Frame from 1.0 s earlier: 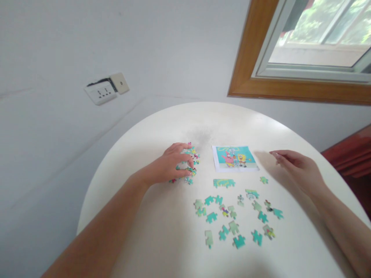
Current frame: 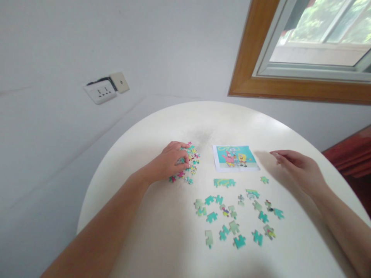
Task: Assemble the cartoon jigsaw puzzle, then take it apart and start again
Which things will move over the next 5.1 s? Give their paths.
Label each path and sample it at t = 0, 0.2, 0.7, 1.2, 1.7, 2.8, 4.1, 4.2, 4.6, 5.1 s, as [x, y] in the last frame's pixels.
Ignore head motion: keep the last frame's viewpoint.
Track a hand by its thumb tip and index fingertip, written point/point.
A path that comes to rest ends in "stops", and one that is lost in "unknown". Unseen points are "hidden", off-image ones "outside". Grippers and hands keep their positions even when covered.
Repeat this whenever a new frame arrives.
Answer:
small teal puzzle piece: [188, 180] [188, 180] [188, 180] [188, 180] [188, 180] [189, 181] [203, 184] stops
left hand: [190, 166]/[188, 165] [187, 164]/[186, 161] [162, 145]/[168, 142] [166, 151]/[162, 152] [171, 158]/[162, 157] [182, 177]/[187, 173] [181, 160]/[183, 160] [182, 157]/[183, 158] [194, 171]/[192, 160] [185, 165]/[184, 163]

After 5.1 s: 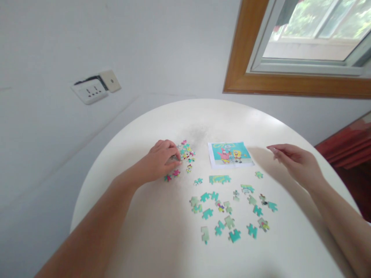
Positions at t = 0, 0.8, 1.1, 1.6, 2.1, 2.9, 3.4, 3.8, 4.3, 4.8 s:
small teal puzzle piece: [198, 181] [198, 181] [198, 181] [198, 181] [199, 181] [193, 175] stops
left hand: [180, 164]/[179, 161] [179, 169]/[176, 165] [178, 164]/[175, 166] [179, 163]/[177, 164] [200, 182]/[192, 176] [152, 149]/[150, 152] [153, 163]/[151, 162] [155, 167]/[151, 165] [160, 168]/[157, 171] [163, 160]/[159, 162]

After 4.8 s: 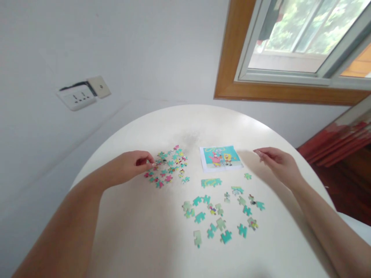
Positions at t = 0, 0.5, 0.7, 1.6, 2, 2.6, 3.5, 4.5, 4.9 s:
left hand: [157, 166]/[152, 169] [163, 174]/[164, 171] [168, 170]/[169, 168] [177, 172]/[174, 174] [180, 171]/[175, 173] [159, 158]/[160, 156] [153, 164]/[155, 162] [151, 165]/[153, 164] [168, 170]/[170, 170]

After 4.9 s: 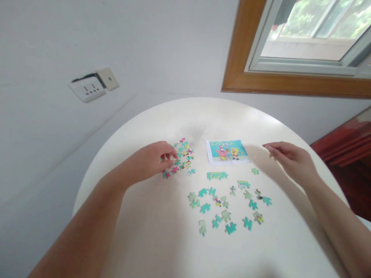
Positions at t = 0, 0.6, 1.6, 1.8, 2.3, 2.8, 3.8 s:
left hand: [173, 162]/[175, 161] [180, 179]/[184, 179] [186, 170]/[185, 172] [186, 170]/[184, 172] [185, 169]/[182, 173] [193, 169]/[192, 168] [195, 169]/[196, 168]
right hand: [267, 148]/[264, 148] [266, 149]/[262, 148] [266, 155]/[260, 156] [263, 165]/[257, 165] [261, 171]/[256, 170] stops

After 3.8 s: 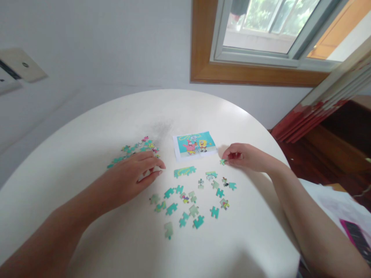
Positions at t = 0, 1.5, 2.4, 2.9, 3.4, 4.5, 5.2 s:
light green puzzle piece: [223, 161] [219, 163] [207, 175] [208, 175] [207, 174] [202, 180] [204, 182]
left hand: [158, 172]/[162, 170] [163, 174]/[167, 174] [195, 187]/[204, 179] [202, 197]/[206, 181] [205, 196]/[206, 179] [193, 197]/[197, 193] [193, 198]/[199, 194]
right hand: [229, 162]/[224, 161] [221, 167]/[219, 164] [218, 172]/[212, 172] [217, 176]/[211, 175] [216, 176]/[209, 175] [207, 183]/[201, 179] [210, 180]/[205, 181]

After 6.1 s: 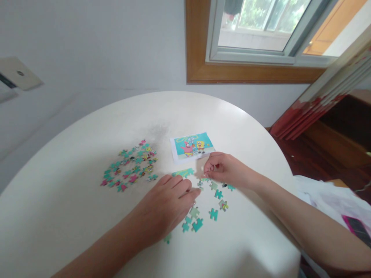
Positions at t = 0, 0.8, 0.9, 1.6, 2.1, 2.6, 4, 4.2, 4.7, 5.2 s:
left hand: [192, 200]/[198, 196] [197, 211]/[206, 195] [198, 211]/[206, 196] [198, 203]/[205, 183] [201, 207]/[207, 185] [201, 207]/[207, 184] [159, 179]/[168, 180] [152, 180]/[160, 182] [151, 184]/[155, 186] [145, 200]/[153, 199]
right hand: [207, 175]/[206, 177] [213, 177]/[209, 175] [213, 179]/[209, 175] [213, 179]/[209, 176] [214, 178]/[209, 176] [214, 179]/[210, 177] [208, 182]/[203, 179] [209, 181]/[203, 180] [209, 180]/[204, 178] [212, 178]/[207, 176]

